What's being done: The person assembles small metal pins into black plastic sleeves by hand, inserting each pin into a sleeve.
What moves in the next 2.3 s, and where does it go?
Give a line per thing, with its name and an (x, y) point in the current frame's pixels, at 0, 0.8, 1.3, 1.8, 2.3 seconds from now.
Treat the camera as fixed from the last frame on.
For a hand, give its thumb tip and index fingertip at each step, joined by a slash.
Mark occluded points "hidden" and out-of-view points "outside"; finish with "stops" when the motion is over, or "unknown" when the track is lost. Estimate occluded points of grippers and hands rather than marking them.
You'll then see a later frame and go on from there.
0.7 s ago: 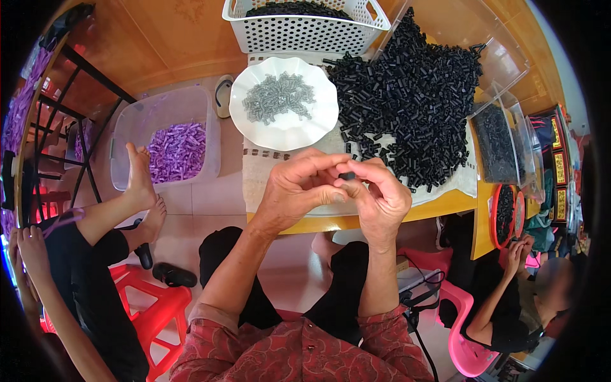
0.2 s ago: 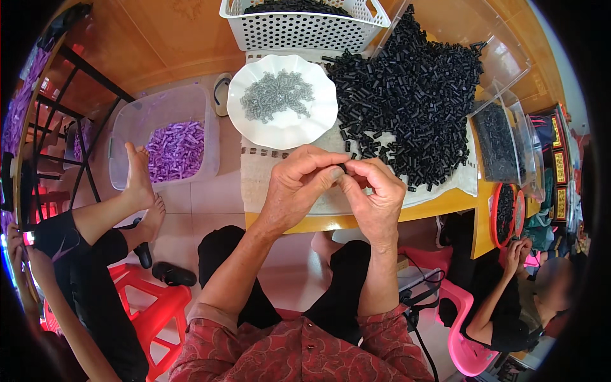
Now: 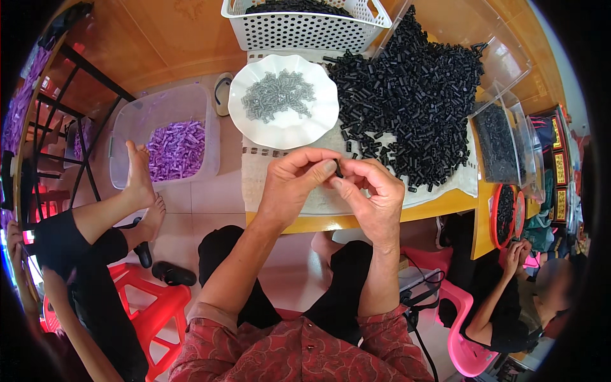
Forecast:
left hand: (331, 167)/(339, 156) (320, 156)/(330, 149) (315, 153)/(326, 149) (323, 157)/(332, 153) (332, 165)/(339, 158)
right hand: (339, 180)/(344, 164) (340, 174)/(344, 168) (337, 174)/(342, 167) (341, 177)/(347, 171) (344, 176)/(352, 176)

